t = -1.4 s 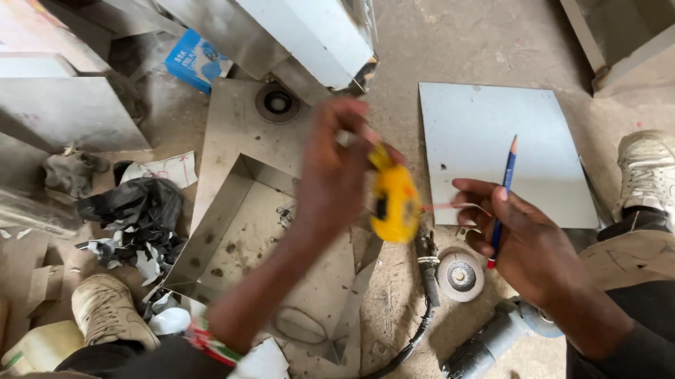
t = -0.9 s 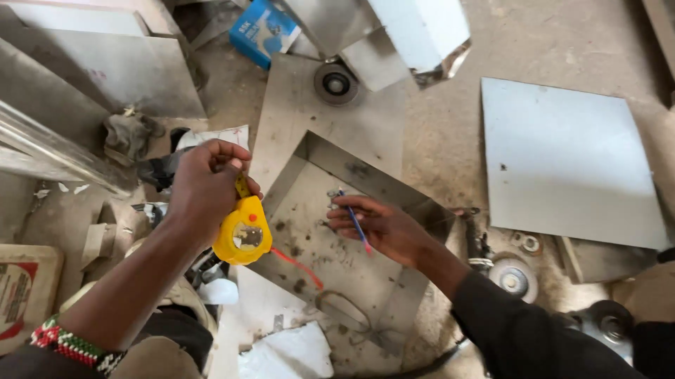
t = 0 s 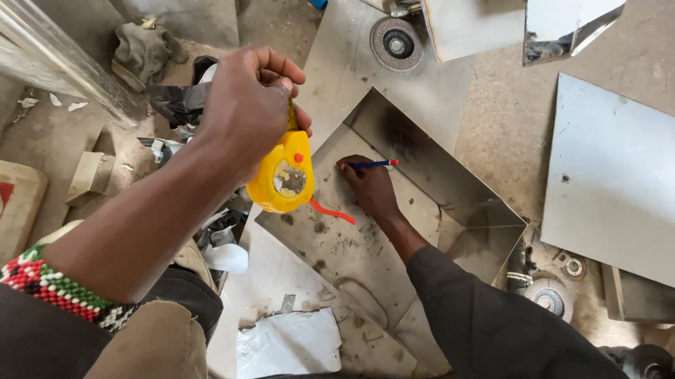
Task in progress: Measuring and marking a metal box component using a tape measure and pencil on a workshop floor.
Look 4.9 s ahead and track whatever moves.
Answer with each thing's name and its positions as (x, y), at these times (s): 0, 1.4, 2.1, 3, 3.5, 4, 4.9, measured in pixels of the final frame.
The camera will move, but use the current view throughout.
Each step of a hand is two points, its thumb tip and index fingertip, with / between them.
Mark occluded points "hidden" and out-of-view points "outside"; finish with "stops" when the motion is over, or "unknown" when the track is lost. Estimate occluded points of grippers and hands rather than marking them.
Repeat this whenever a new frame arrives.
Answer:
yellow tape measure: (283, 175) (307, 195) (487, 376) outside outside stops
blue pencil with red end: (369, 164) (401, 184) hidden outside outside stops
left hand: (287, 86)/(300, 84) (311, 113)/(328, 107) (262, 204)/(265, 194) (255, 227)/(260, 223) (256, 227)/(257, 224) stops
right hand: (343, 164)/(339, 164) (380, 153)/(357, 150) (474, 363)/outside outside outside stops

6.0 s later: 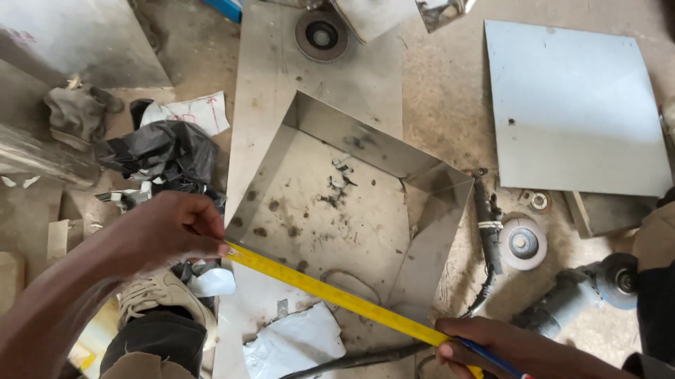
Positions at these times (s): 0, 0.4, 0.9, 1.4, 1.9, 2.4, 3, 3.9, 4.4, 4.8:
yellow tape measure: (475, 371) (382, 332) (370, 296) (238, 214) (234, 231) (231, 221) (236, 218) (238, 225) (239, 225) (236, 234)
blue pencil with red end: (491, 359) (413, 317) (443, 229) (383, 161) (393, 246) (324, 137) (327, 143) (334, 142) stops
rectangular sheet-metal box frame: (348, 216) (348, 216) (348, 216) (344, 219) (345, 282) (310, 287) stops
left hand: (225, 252)/(225, 249) (368, 317)/(361, 308) (381, 276)/(359, 233) (261, 192)/(247, 197) (252, 206)/(240, 208) (249, 194)/(239, 201) (245, 195)/(239, 198) (249, 203)/(243, 204) (249, 203)/(242, 205) (253, 210)/(247, 211)
right hand: (441, 337)/(439, 358) (378, 304)/(375, 321) (381, 197)/(370, 228) (379, 146)/(374, 137) (373, 231)/(370, 228) (295, 153)/(300, 164) (305, 159)/(304, 162) (309, 155)/(310, 157) (312, 151)/(312, 155) (315, 149)/(315, 153)

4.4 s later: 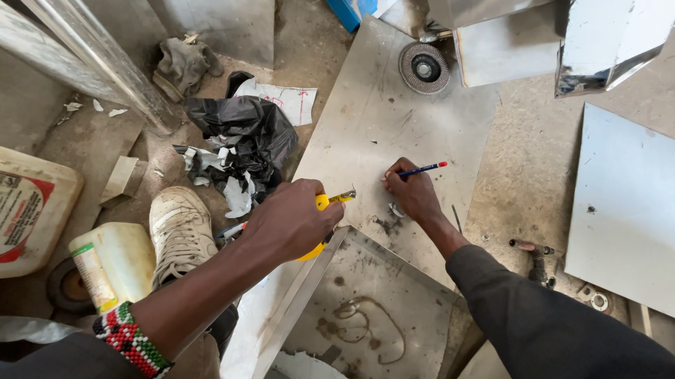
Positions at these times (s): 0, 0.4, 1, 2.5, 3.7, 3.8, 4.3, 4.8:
yellow tape measure: (314, 225) (309, 233) (277, 299) (435, 231) (611, 155) (613, 156) (603, 153) (607, 152)
blue pencil with red end: (416, 171) (415, 171) (434, 167) (449, 225) (594, 153) (594, 154) (580, 153) (582, 154)
left hand: (337, 207)/(320, 205) (338, 216)/(323, 213) (348, 276)/(300, 289) (377, 148)/(388, 164) (335, 114)/(332, 116) (337, 116)/(334, 117) (332, 124)/(331, 115) (329, 124)/(331, 115)
right hand: (388, 175)/(385, 178) (389, 174)/(387, 177) (399, 165)/(392, 167) (422, 212)/(402, 207) (561, 142)/(560, 155) (564, 143)/(560, 155) (556, 139)/(558, 140) (560, 139)/(562, 142)

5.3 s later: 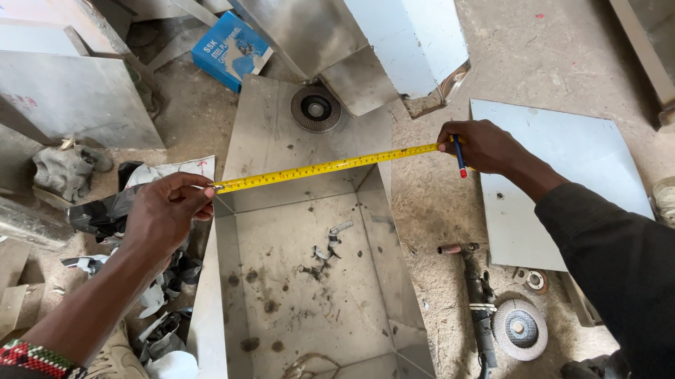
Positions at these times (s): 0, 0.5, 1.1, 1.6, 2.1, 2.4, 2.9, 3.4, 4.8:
yellow tape measure: (467, 156) (467, 155) (468, 153) (468, 153) (469, 166) (416, 258) (242, 222) (193, 221) (211, 232)
blue pencil with red end: (459, 156) (459, 157) (460, 156) (460, 157) (472, 169) (405, 225) (369, 196) (288, 207) (283, 200)
left hand: (207, 194)/(211, 184) (211, 193)/(212, 188) (214, 193)/(214, 188) (215, 192)/(214, 187) (187, 183)/(199, 183) (299, 205)/(314, 225) (262, 229)/(248, 209) (227, 235)/(168, 213) (229, 246)/(198, 223)
right hand: (438, 149)/(442, 149) (439, 145)/(443, 150) (439, 143)/(444, 150) (439, 144)/(444, 151) (438, 161)/(439, 172) (367, 221)/(372, 241) (335, 189)/(310, 207) (257, 213)/(258, 213) (262, 216)/(263, 225)

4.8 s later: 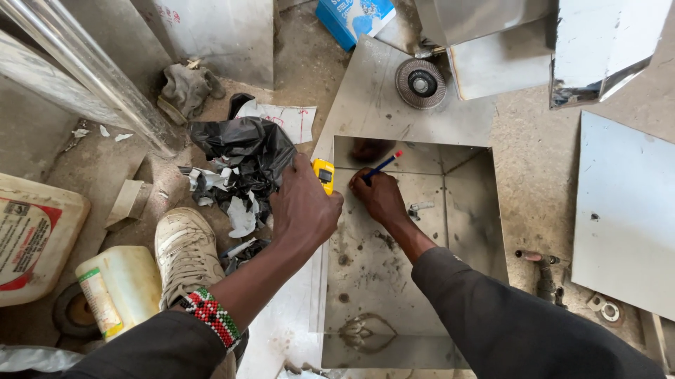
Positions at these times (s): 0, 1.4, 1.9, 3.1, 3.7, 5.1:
yellow tape measure: (322, 177) (407, 226) (468, 276) (598, 272) stops
blue pencil with red end: (380, 166) (440, 215) (468, 277) (578, 258) (567, 259) (566, 260)
left hand: (336, 194)/(311, 166) (399, 183)/(403, 206) (389, 243)/(385, 268) (329, 296)/(329, 294) (316, 286)/(315, 288) (316, 285)/(315, 294)
right hand: (356, 176)/(352, 186) (422, 203)/(392, 201) (459, 302)/(440, 278) (567, 262)/(563, 258) (563, 270)/(558, 267) (565, 270)/(555, 263)

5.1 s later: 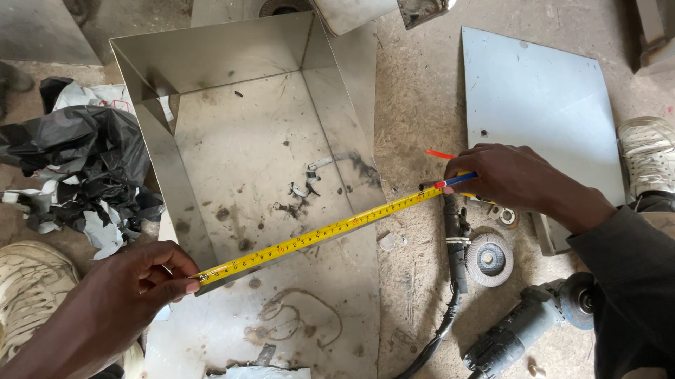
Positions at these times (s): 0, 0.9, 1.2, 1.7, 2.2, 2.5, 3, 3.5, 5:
yellow tape measure: (474, 187) (473, 188) (473, 189) (474, 190) (374, 327) (272, 294) (231, 296) (223, 302) (175, 287)
blue pencil with red end: (456, 180) (454, 180) (455, 180) (457, 183) (351, 284) (479, 117) (412, 152) (390, 117) (252, 123)
left hand: (194, 283)/(195, 293) (194, 284)/(192, 294) (194, 283)/(193, 293) (193, 283)/(192, 289) (322, 314)/(305, 312) (243, 236)/(242, 246) (241, 229)/(242, 243) (238, 233)/(237, 250) (173, 212)/(192, 242)
right hand: (455, 190)/(448, 186) (451, 190)/(449, 185) (453, 190)/(448, 184) (453, 194)/(448, 186) (340, 305)/(337, 289) (464, 91)/(401, 135) (412, 127)/(365, 173) (361, 121)/(355, 129) (231, 145)/(231, 151)

